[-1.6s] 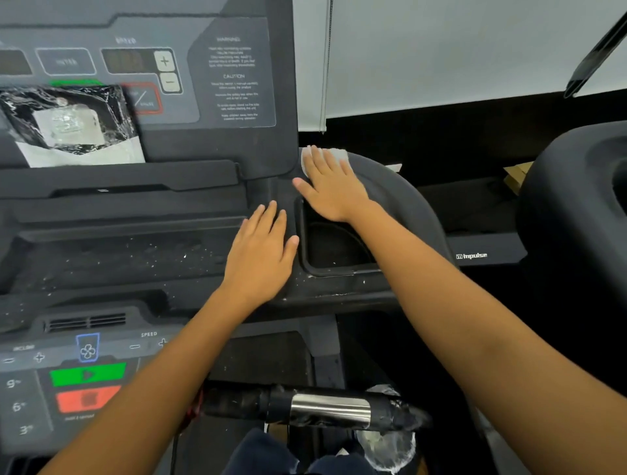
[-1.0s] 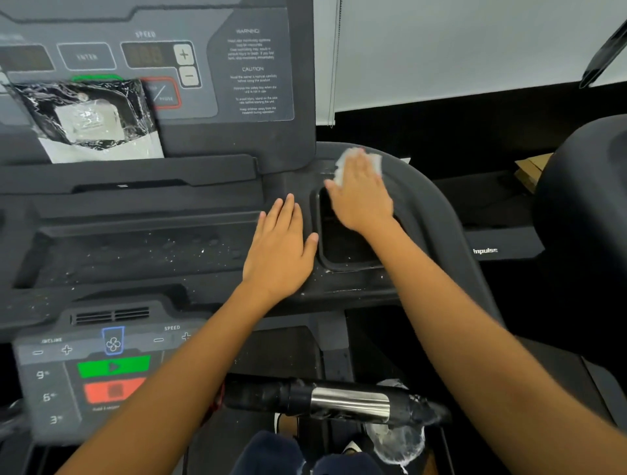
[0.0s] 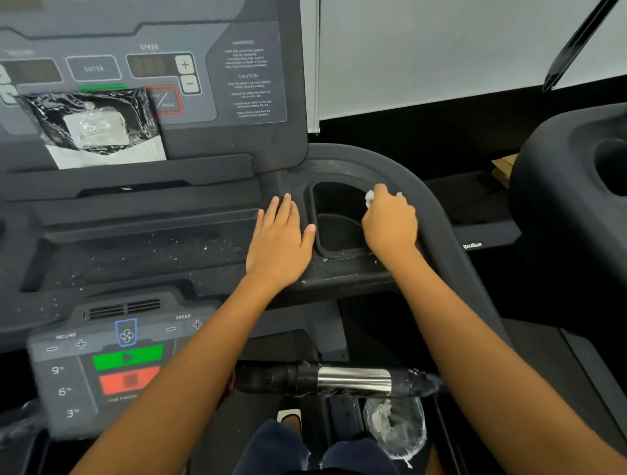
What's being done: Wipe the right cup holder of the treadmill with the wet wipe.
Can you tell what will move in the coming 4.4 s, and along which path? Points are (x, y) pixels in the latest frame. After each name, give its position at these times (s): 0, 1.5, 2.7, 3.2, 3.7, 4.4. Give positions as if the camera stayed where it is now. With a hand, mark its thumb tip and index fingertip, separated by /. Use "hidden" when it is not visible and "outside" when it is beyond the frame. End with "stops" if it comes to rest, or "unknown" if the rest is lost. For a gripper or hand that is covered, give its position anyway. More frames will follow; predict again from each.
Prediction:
white wet wipe: (370, 198) (360, 255) (309, 250) (392, 207) (326, 229) hidden
left hand: (309, 223)/(291, 198) (286, 264)/(271, 235) (287, 254)/(275, 225) (296, 245)/(284, 217) (288, 232)/(274, 209) (294, 232)/(278, 210)
right hand: (377, 204)/(379, 196) (371, 261)/(369, 268) (316, 254)/(315, 257) (407, 212)/(399, 210) (332, 229)/(336, 227) (356, 238)/(354, 235)

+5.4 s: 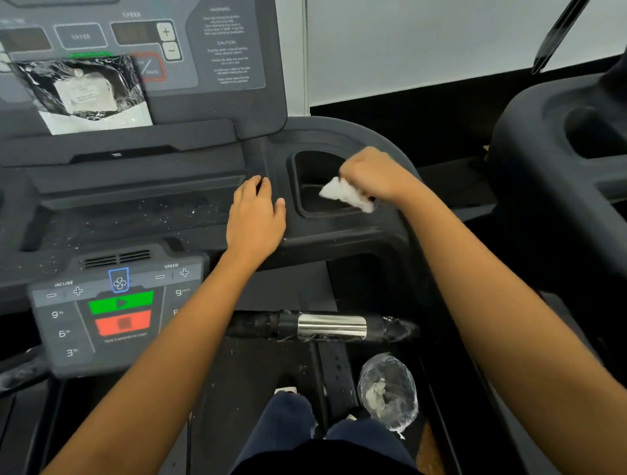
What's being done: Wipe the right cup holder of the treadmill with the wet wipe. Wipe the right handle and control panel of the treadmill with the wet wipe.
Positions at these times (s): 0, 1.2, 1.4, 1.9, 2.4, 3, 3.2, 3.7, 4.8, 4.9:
white wet wipe: (346, 194) (345, 212) (290, 220) (263, 193) (258, 221) (288, 220) (276, 213) (276, 261) (259, 335) (256, 331)
left hand: (279, 198)/(262, 178) (257, 216)/(259, 196) (235, 207)/(242, 191) (205, 228)/(213, 222) (192, 225)/(207, 206) (198, 229)/(210, 214) (201, 227)/(213, 211) (209, 240)/(223, 221) (255, 303)/(245, 279) (235, 290)/(231, 268)
right hand: (348, 176)/(356, 184) (345, 238)/(337, 214) (283, 242)/(274, 225) (246, 217)/(255, 194) (257, 249)/(242, 221) (313, 253)/(302, 223) (289, 243)/(285, 213) (278, 268)/(275, 235) (287, 291)/(290, 270) (284, 294)/(290, 265)

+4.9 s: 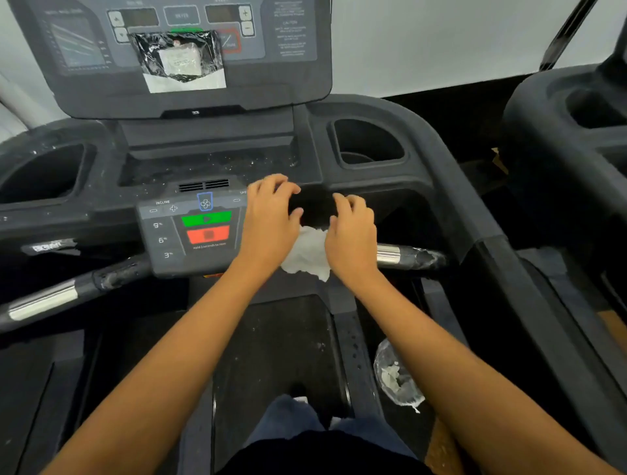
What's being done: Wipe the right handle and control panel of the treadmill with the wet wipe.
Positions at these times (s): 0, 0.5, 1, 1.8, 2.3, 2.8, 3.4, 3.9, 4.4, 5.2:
white wet wipe: (309, 253) (282, 261) (278, 258) hidden hidden (314, 245) (351, 249) (335, 248) (333, 242) hidden
left hand: (297, 211)/(294, 193) (267, 228)/(265, 195) (277, 278)/(273, 268) (264, 220)/(257, 191) (264, 215)/(257, 184) (262, 211)/(257, 181) (262, 212)/(257, 181) (262, 211)/(257, 181) (326, 230)/(325, 216) (328, 236)/(321, 245)
right hand: (333, 220)/(338, 199) (284, 238)/(293, 246) (283, 238)/(291, 242) (275, 257)/(284, 238) (276, 263)/(283, 236) (317, 253)/(323, 242) (341, 265)/(359, 244) (325, 265)/(341, 240) (340, 247)/(346, 252) (369, 235)/(375, 248)

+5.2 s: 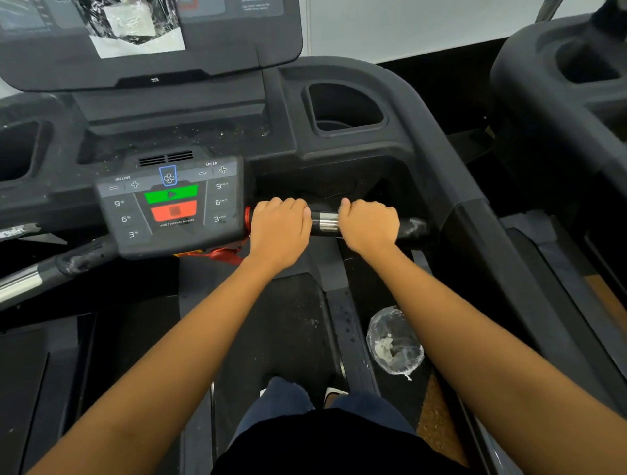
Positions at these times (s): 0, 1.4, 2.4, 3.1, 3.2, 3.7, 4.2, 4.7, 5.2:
white wet wipe: hidden (354, 242) (369, 227) (387, 228) (388, 228) (396, 269) (384, 213) (367, 222) (439, 171)
left hand: (303, 207)/(298, 218) (302, 205)/(298, 217) (303, 206)/(298, 218) (303, 207)/(297, 218) (303, 207)/(297, 218) (305, 206)/(299, 220) (330, 195)/(326, 209) (332, 197)/(331, 210) (304, 175)/(314, 185)
right hand: (347, 205)/(355, 218) (351, 216)/(360, 219) (378, 236)/(378, 221) (404, 242)/(404, 226) (402, 244)/(407, 217) (395, 280)/(412, 269) (381, 211)/(387, 221) (372, 215)/(373, 216) (433, 180)/(423, 169)

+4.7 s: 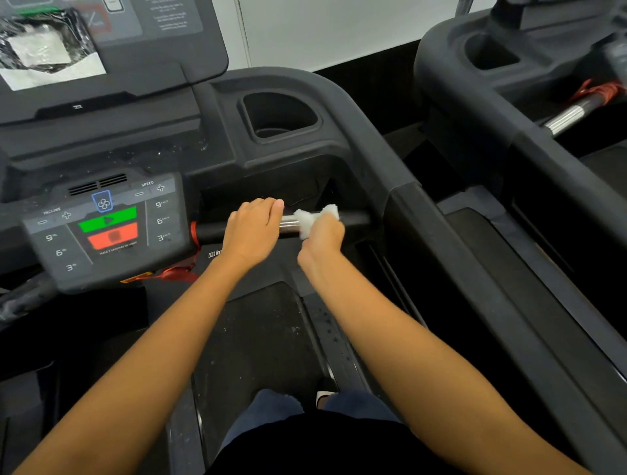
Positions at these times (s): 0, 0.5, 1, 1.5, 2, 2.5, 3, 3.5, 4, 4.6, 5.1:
white wet wipe: (313, 219) (366, 162) (322, 225) (326, 227) (294, 226) (298, 219) (316, 220) (311, 212) (228, 229) (181, 144) (142, 163)
left hand: (275, 200)/(278, 213) (243, 183)/(257, 191) (256, 191)/(270, 197) (263, 192)/(275, 197) (268, 184)/(281, 194) (257, 184)/(273, 193) (245, 209)/(248, 217) (219, 186)/(235, 190) (128, 179)/(127, 162) (95, 167)/(107, 174) (95, 165)/(106, 175)
right hand: (315, 211)/(319, 213) (361, 170)/(353, 162) (323, 235)/(329, 215) (333, 220)/(332, 214) (300, 219)/(303, 207) (279, 248)/(298, 210) (302, 221)/(329, 215) (318, 207)/(325, 217) (232, 241)/(238, 222) (167, 156)/(175, 163) (157, 158)/(146, 163)

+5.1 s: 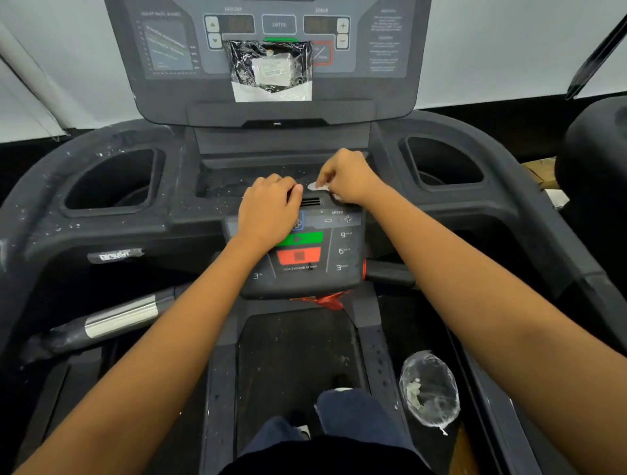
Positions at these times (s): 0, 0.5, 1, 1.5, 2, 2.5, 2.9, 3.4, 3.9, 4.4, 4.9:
white wet wipe: (319, 186) (322, 189) (325, 184) (306, 161) (355, 183) (348, 181) (378, 191) (293, 174) (278, 169) (230, 167) (202, 168)
left hand: (295, 184)/(292, 192) (301, 174)/(301, 181) (304, 169)/(303, 172) (298, 169)/(294, 174) (254, 175)/(260, 180) (255, 179)/(264, 184) (258, 180)/(269, 186) (244, 174)/(253, 177) (212, 183)/(193, 157) (193, 183)/(181, 161) (188, 184)/(179, 165)
right hand: (336, 185)/(321, 187) (325, 180)/(320, 183) (329, 180)/(330, 179) (324, 168)/(307, 169) (361, 176)/(367, 173) (349, 175)/(350, 178) (384, 172)/(381, 173) (289, 155)/(277, 158) (283, 156)/(282, 161) (242, 163)/(236, 168) (205, 155)/(210, 163)

